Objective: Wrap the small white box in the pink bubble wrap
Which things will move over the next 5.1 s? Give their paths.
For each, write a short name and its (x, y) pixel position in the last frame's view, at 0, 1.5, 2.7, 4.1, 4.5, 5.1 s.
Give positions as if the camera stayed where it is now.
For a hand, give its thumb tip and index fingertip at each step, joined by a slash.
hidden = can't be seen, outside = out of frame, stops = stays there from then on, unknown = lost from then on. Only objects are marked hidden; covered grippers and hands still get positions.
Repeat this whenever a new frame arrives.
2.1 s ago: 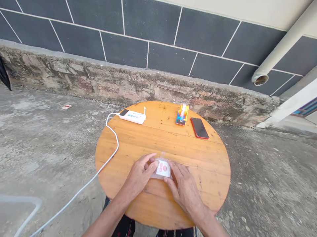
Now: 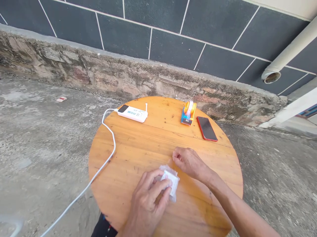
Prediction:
left hand: (166, 186)/(172, 184) (165, 186)/(173, 185) (165, 186)/(171, 185) (166, 189)/(172, 185) (166, 189)/(171, 184) (162, 198)/(162, 180)
right hand: (179, 158)/(177, 162) (176, 159)/(171, 158) (174, 171)/(170, 169) (173, 194)/(166, 176) (177, 195)/(179, 170) (189, 197)/(193, 176)

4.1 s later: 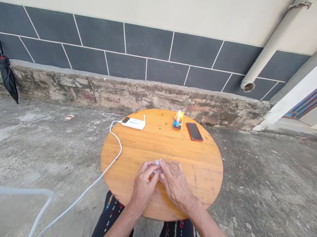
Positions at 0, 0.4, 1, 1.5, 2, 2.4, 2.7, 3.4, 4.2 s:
left hand: (158, 171)/(162, 169) (158, 171)/(162, 169) (155, 178)/(155, 166) (148, 180)/(151, 160) (150, 176)/(156, 161) (155, 176)/(160, 155) (159, 176)/(163, 161) (153, 178)/(162, 157) (150, 177)/(158, 161)
right hand: (163, 174)/(157, 161) (166, 175)/(167, 158) (176, 178)/(179, 164) (168, 180)/(170, 160) (167, 178)/(168, 163) (168, 179)/(169, 161) (168, 178)/(168, 162) (165, 180)/(169, 162) (168, 179)/(170, 163)

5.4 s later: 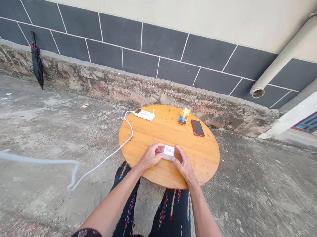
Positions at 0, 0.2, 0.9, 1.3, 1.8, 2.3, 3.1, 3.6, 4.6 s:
left hand: (158, 156)/(165, 147) (158, 155)/(163, 146) (159, 155)/(164, 145) (157, 153)/(163, 145) (160, 153)/(165, 146) (158, 151)/(163, 144) (159, 151)/(165, 145) (164, 151)/(164, 149) (164, 151)/(164, 150)
right hand: (173, 158)/(175, 146) (176, 157)/(176, 149) (176, 156)/(175, 149) (179, 154)/(179, 151) (174, 156)/(172, 153) (178, 155)/(176, 150) (176, 156)/(176, 149) (179, 154)/(178, 154) (169, 144)/(169, 147)

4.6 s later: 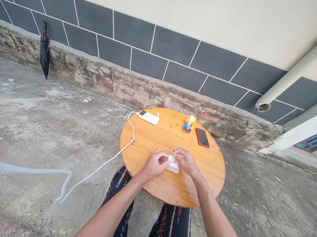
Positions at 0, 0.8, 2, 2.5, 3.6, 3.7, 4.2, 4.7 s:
small white box with red logo: (172, 164) (174, 165) (174, 164) (183, 161) stops
pink bubble wrap sheet: (172, 165) (174, 162) (175, 159) (173, 164) (179, 161) (179, 160) (177, 155) (178, 153)
left hand: (169, 162)/(169, 160) (167, 168)/(175, 156) (166, 175)/(176, 168) (170, 145)/(170, 142) (177, 149)/(171, 150) (177, 154)/(171, 152) (162, 146)/(160, 150) (163, 150)/(165, 143)
right hand: (175, 155)/(174, 158) (179, 144)/(179, 148) unknown

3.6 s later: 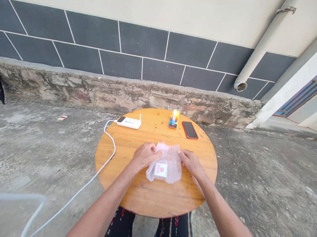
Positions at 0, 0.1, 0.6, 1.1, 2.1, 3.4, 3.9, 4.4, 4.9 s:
small white box with red logo: (161, 171) (161, 171) (161, 171) (161, 171) (161, 171) (192, 163) (197, 165) stops
pink bubble wrap sheet: (165, 164) (165, 164) (163, 157) (162, 157) (161, 174) stops
left hand: (161, 152)/(155, 154) (161, 157)/(155, 156) (144, 152)/(143, 157) (145, 157)/(146, 149) (143, 182)/(141, 187) (138, 177)/(139, 182) (138, 179)/(139, 183) (144, 181)/(148, 176) (151, 186)/(155, 177)
right hand: (179, 151)/(182, 160) (178, 153)/(181, 162) (180, 152)/(181, 159) (180, 154)/(179, 153) (186, 204)/(181, 206) (191, 166)/(193, 155) (179, 196)/(175, 188) (176, 195)/(170, 189) (179, 190)/(176, 181)

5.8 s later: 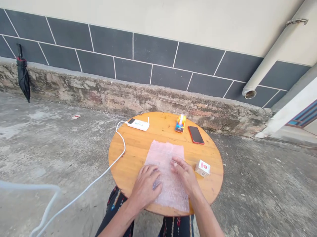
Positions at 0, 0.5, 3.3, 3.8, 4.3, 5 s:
left hand: (158, 185)/(163, 177) (164, 169)/(170, 164) unknown

